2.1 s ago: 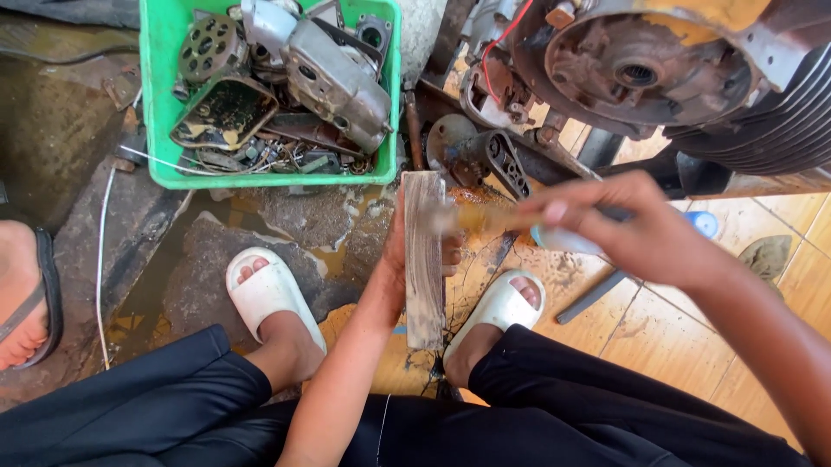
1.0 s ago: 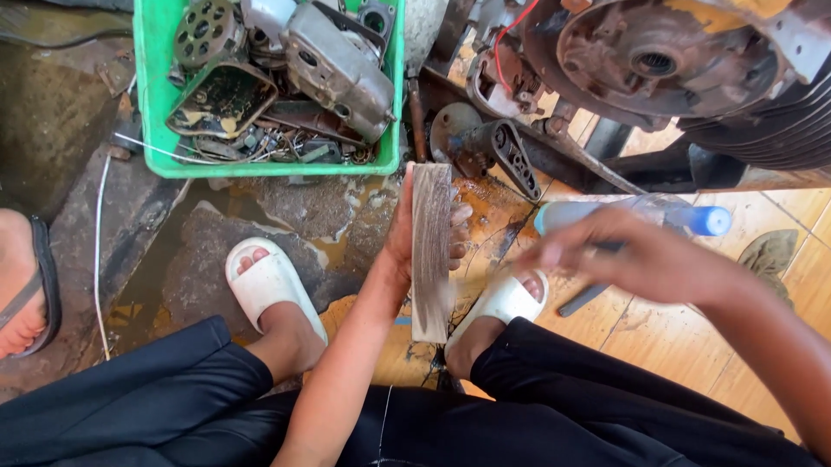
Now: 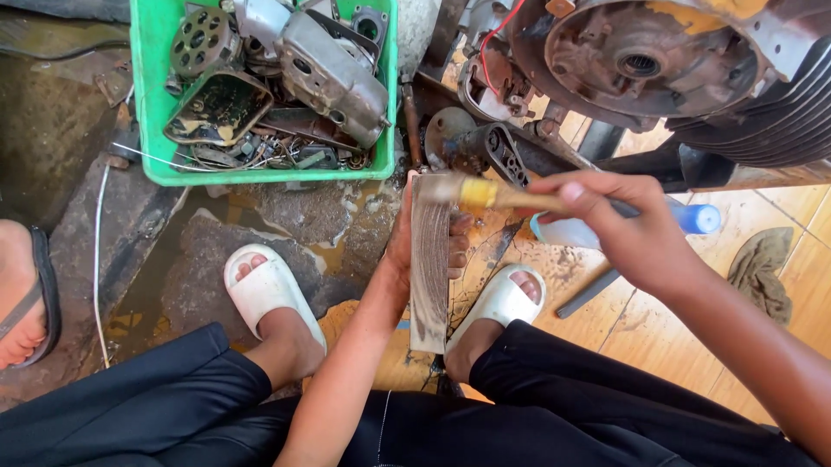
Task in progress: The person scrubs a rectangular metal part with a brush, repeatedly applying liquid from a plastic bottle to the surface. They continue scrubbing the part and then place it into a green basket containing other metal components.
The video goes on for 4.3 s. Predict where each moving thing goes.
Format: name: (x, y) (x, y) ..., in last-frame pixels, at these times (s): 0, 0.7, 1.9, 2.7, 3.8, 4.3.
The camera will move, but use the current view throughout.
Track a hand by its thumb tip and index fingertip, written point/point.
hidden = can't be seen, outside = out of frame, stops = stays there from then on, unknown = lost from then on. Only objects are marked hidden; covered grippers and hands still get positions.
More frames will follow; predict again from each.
rectangular metal part: (430, 263) (436, 267) (434, 250) stops
wooden-handled paintbrush: (517, 198) (510, 230) (520, 208) (528, 210) (491, 271) (496, 255)
left hand: (406, 183)/(456, 230) (425, 188)/(467, 228) (415, 185)/(474, 196) (440, 186)/(472, 206) stops
right hand: (560, 188)/(532, 188) (535, 223)/(503, 226) (548, 208)/(523, 201) (538, 220)/(517, 203) (497, 284)/(479, 288) (497, 275)/(480, 270)

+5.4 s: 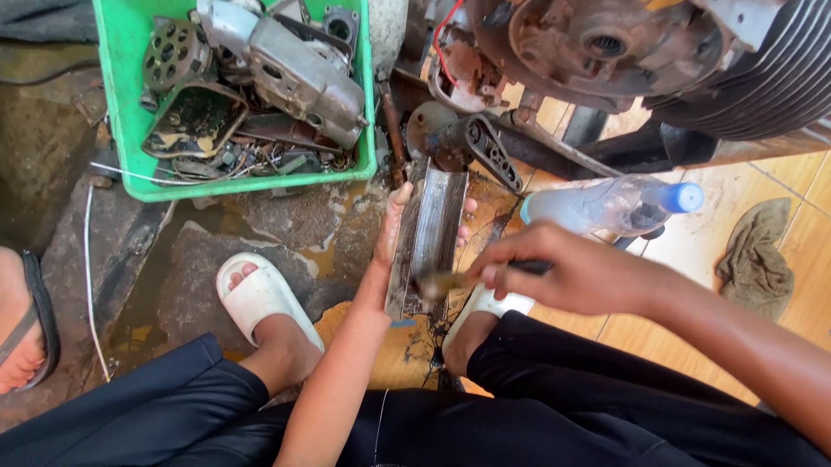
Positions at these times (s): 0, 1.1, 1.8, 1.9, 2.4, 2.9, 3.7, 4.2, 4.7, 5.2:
rectangular metal part: (427, 240) (429, 244) (440, 242) (437, 248) (435, 241) (425, 228) (418, 220) (426, 222) (433, 222) (371, 200)
wooden-handled paintbrush: (476, 276) (481, 264) (474, 267) (496, 193) (470, 289) (469, 282) (466, 288) (467, 227) (484, 211) (483, 207)
left hand: (407, 186)/(464, 198) (421, 200)/(464, 200) (447, 179)/(471, 186) (431, 185)/(454, 191) (428, 177)/(466, 192) (395, 178)/(447, 174) (380, 172)/(423, 172) (393, 181)/(433, 184) (400, 174)/(417, 178) (295, 158)/(356, 152)
right hand: (482, 277)/(477, 290) (477, 267)/(473, 280) (477, 276)/(464, 282) (496, 214)/(487, 204) (468, 294)/(457, 305) (473, 279)/(469, 293) (472, 295)/(488, 301) (466, 248)/(485, 254) (478, 227)/(491, 237) (477, 224)/(469, 215)

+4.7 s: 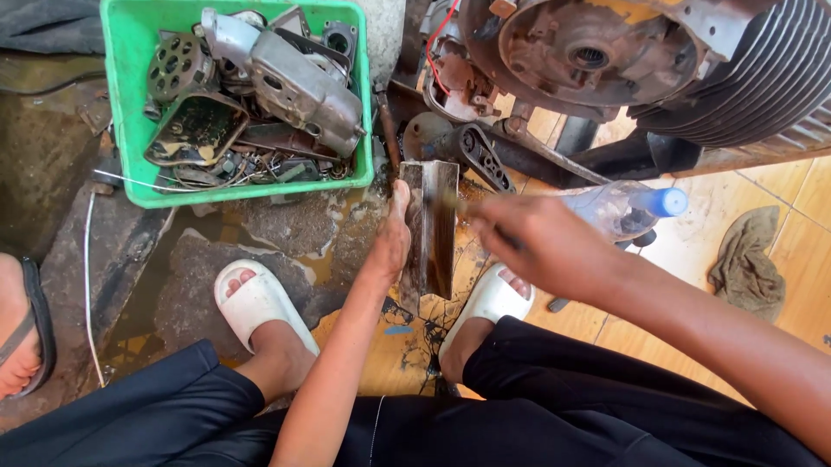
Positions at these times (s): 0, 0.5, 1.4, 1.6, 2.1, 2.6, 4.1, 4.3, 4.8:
rectangular metal part: (430, 231) (365, 209) (266, 154) (260, 152) (241, 141) stops
wooden-handled paintbrush: (478, 217) (477, 212) (407, 165) (449, 156) (463, 178) (480, 179) (498, 151) (487, 183) (459, 206)
splined metal shaft: (388, 136) (388, 136) (388, 136) (388, 136) (388, 136) (399, 146) (237, 108) (148, 108) (69, 81)
left hand: (398, 183)/(414, 188) (296, 167)/(355, 162) (227, 138)/(175, 150) (233, 128)/(184, 137) (356, 157)/(354, 158) (403, 135)/(380, 146) (231, 43)/(269, 107) (214, 41)/(240, 118) (173, 103)/(193, 156)
right hand: (472, 232)/(485, 241) (471, 229)/(463, 220) (394, 152)/(399, 169) (432, 148)/(437, 169) (439, 181)/(450, 196) (459, 171)/(470, 191) (462, 160)/(439, 129) (431, 175)/(413, 146) (459, 200)/(452, 190)

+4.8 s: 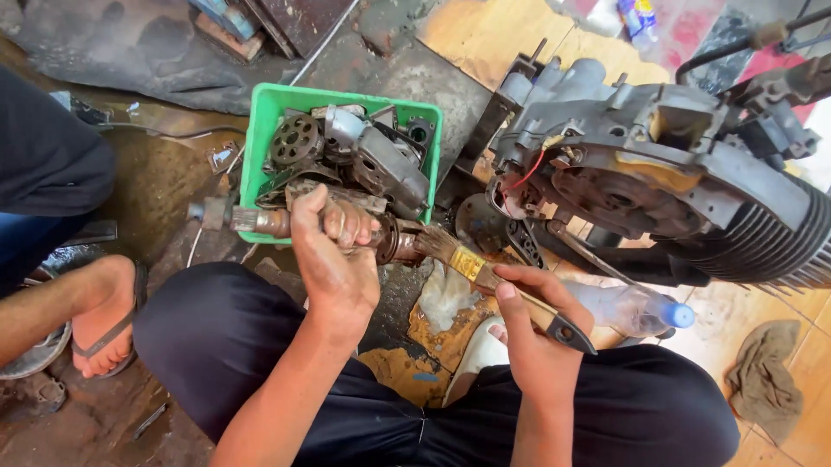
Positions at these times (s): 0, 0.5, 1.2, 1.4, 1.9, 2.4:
wooden-handled paintbrush: (504, 288) (507, 361) (480, 394) (472, 364) (495, 351) (519, 312)
splined metal shaft: (318, 228) (284, 289) (290, 330) (310, 300) (355, 245) (350, 221)
left hand: (319, 195)/(329, 234) (285, 258)/(288, 294) (303, 289)/(317, 330) (313, 264)/(324, 302) (346, 212)/(348, 247) (357, 190)/(356, 223)
right hand: (504, 285)/(499, 274) (522, 362)/(513, 344) (484, 392)/(474, 381) (468, 363)/(463, 341) (501, 342)/(496, 328) (526, 313)/(518, 298)

